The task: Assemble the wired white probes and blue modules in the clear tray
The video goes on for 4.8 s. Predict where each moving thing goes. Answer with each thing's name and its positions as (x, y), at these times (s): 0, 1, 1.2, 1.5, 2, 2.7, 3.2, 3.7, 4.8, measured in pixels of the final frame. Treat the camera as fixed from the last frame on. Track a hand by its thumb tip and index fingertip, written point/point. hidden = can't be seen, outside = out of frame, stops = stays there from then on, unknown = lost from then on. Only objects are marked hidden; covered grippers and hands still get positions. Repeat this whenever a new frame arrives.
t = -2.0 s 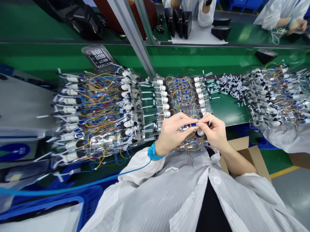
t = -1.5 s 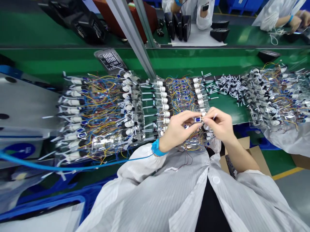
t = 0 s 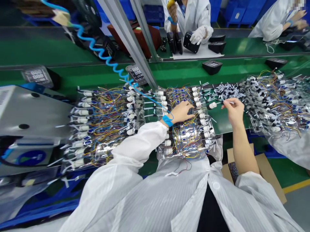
white probe with wires and blue module: (213, 105) (272, 104) (274, 106) (272, 107) (274, 112) (238, 132) (199, 139) (209, 141) (206, 140)
left hand: (194, 114)/(194, 108) (188, 110)/(190, 108) (192, 109)/(196, 106) (202, 112)/(202, 110) (201, 113)/(202, 111) (192, 117)/(189, 110) (199, 141)/(193, 130) (206, 143)/(198, 131) (205, 141)/(200, 131)
right hand: (223, 101)/(225, 102) (294, 105)/(296, 107) (295, 107)/(297, 110) (297, 107)/(297, 112) (301, 109)/(304, 113) (236, 122)/(241, 121) (197, 134)/(199, 134) (202, 134)/(204, 135) (202, 134)/(203, 135)

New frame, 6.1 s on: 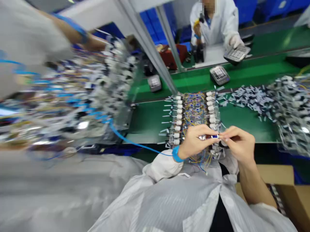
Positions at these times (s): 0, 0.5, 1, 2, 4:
white probe with wires and blue module: (224, 142) (221, 139) (210, 109) (208, 107) hidden
white probe with wires and blue module: hidden (212, 117) (212, 117) (212, 117) (248, 96)
left hand: (221, 142)/(219, 136) (217, 142)/(219, 134) (191, 104)/(192, 106) (193, 120)/(195, 122) (196, 103)/(200, 104)
right hand: (220, 137)/(223, 139) (218, 136)/(223, 136) (213, 108)/(214, 106) (209, 122)/(208, 116) (271, 90)/(267, 94)

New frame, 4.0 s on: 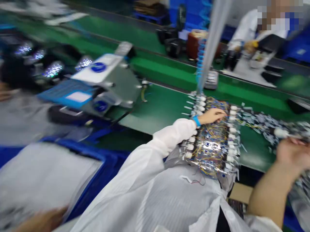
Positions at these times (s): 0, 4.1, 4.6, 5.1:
white probe with wires and blue module: (281, 133) hidden hidden (230, 137)

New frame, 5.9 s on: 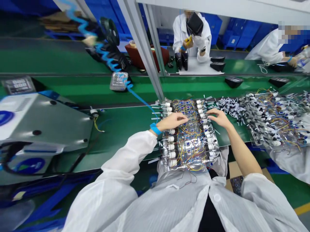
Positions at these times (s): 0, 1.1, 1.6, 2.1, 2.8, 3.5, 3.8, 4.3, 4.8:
white probe with wires and blue module: (202, 116) (244, 101) (228, 118) (200, 148) (203, 148) (202, 152) (204, 151) stops
left hand: (188, 120)/(188, 120) (202, 113)/(201, 114) (189, 110)/(191, 106) (194, 136)/(196, 144) (205, 148)/(204, 139) (206, 152)/(204, 143) (207, 148)/(206, 141) stops
right hand: (209, 113)/(209, 113) (268, 95)/(274, 100) unknown

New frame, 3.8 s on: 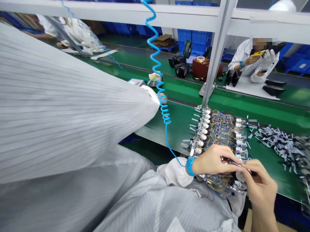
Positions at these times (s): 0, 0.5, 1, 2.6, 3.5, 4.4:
white probe with wires and blue module: (240, 175) (241, 174) (240, 172) hidden (241, 131) (241, 131)
white probe with wires and blue module: hidden hidden hidden hidden (238, 137) (260, 125)
left hand: (244, 173)/(243, 165) (244, 173)/(243, 166) (243, 171)/(243, 165) (239, 160)/(240, 153) (233, 122)/(233, 122) (227, 122)/(229, 118)
right hand: (240, 168)/(240, 169) (242, 170)/(247, 173) (241, 169)/(244, 174) unknown

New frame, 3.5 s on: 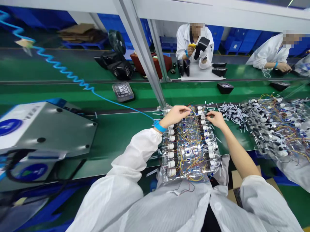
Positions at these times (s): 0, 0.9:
white probe with wires and blue module: (204, 122) (214, 107)
right hand: (206, 117)/(206, 116) (228, 100)/(230, 102)

